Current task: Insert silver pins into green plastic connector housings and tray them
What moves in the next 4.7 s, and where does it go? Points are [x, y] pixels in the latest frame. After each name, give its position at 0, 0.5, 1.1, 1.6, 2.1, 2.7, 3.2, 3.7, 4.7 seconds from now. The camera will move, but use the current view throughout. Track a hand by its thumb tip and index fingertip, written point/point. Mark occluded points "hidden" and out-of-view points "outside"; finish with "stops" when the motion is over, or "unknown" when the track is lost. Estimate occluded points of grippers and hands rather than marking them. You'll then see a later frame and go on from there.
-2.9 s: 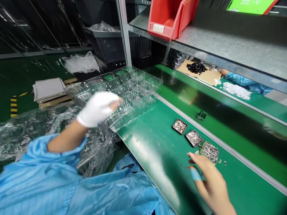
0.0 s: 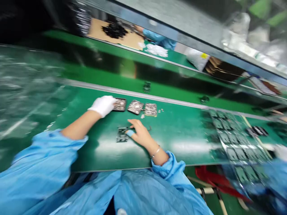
right hand: [126, 133]/[126, 121] [123, 135]/[123, 125] [129, 130]/[128, 121] [125, 124]/[122, 122] [116, 140]/[120, 140] [118, 149]/[122, 149] [129, 133]/[128, 134] [128, 135]/[126, 136] [128, 135]/[124, 135]

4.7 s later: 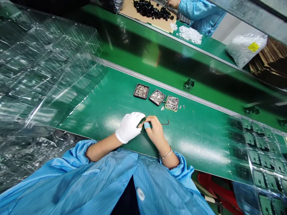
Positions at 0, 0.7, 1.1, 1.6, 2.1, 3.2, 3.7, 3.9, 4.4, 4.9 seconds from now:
left hand: [140, 122]/[145, 117] [139, 123]/[144, 118] [141, 122]/[145, 117] [144, 125]/[145, 117] [141, 122]/[142, 120] [138, 115]/[139, 116] [139, 116]/[140, 116] [139, 116]/[140, 116] [140, 112]/[142, 113] [143, 112]/[144, 112]
right hand: [148, 124]/[145, 123] [147, 124]/[144, 123] [147, 124]/[144, 123] [149, 125]/[145, 119] [149, 122]/[145, 119] [161, 101]/[157, 99] [162, 100]/[158, 97] [163, 99]/[159, 97] [159, 102]/[157, 101] [162, 100]/[159, 97]

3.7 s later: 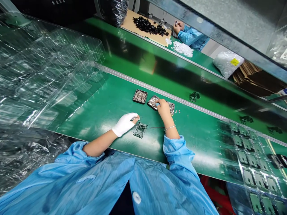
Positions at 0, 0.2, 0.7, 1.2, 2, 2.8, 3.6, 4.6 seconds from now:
thin L-shaped metal tool: [157, 128] [157, 128] [157, 128] [157, 128] [157, 128] [157, 128] [157, 128] [149, 126]
left hand: [138, 119]/[138, 120] [138, 119]/[138, 120] [140, 116]/[141, 116] [142, 115]/[143, 115] [146, 118]/[145, 121] [142, 130]/[143, 121] [139, 125]/[137, 127] [136, 131]/[142, 118]
right hand: [160, 105]/[155, 102] [160, 104]/[156, 102] [157, 106]/[155, 105] [159, 104]/[157, 102] [145, 121]/[147, 120] [148, 126]/[145, 126] [145, 128]/[140, 127] [153, 128]/[149, 127]

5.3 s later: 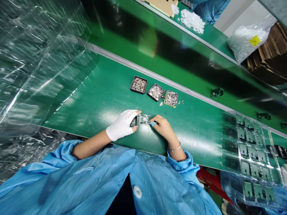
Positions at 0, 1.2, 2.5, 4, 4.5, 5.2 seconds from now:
green plastic connector housing: [142, 119] [140, 122] [139, 121] [138, 122] [139, 122] [172, 71]
thin L-shaped metal tool: [150, 122] [164, 123] stops
left hand: [136, 124]/[141, 113] [135, 117]/[135, 105] [136, 113]/[139, 111] [138, 115]/[142, 114] [139, 115]/[139, 108] [132, 111]/[135, 110]
right hand: [155, 123]/[150, 122] [185, 104]/[182, 101] [146, 115]/[143, 116] [144, 119]/[142, 118] [144, 115]/[144, 111] [174, 68]/[177, 69]

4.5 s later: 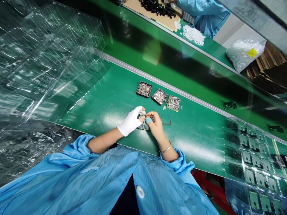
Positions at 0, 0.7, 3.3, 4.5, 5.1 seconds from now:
green plastic connector housing: [143, 124] [174, 78] [199, 84] stops
green plastic connector housing: hidden hidden [134, 134] [146, 115] [146, 115]
left hand: [144, 117]/[144, 111] [136, 114]/[139, 113] unknown
right hand: [149, 117]/[148, 114] [176, 75]/[179, 76] [132, 143]/[132, 123] [149, 117]/[151, 106] [149, 116]/[151, 106]

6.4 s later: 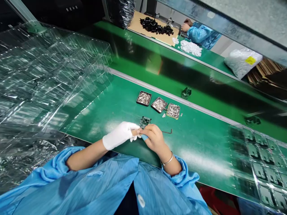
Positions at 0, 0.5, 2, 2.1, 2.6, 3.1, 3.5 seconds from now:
green plastic connector housing: [145, 122] [145, 122] [143, 128] stops
left hand: [142, 131]/[138, 138] [138, 136]/[140, 133] [144, 131]/[146, 121] [144, 132]/[146, 122] [142, 132]/[146, 123] [143, 126]/[149, 120] [144, 126]/[147, 122]
right hand: [144, 134]/[138, 132] [141, 137]/[138, 137] [150, 128]/[147, 127] stops

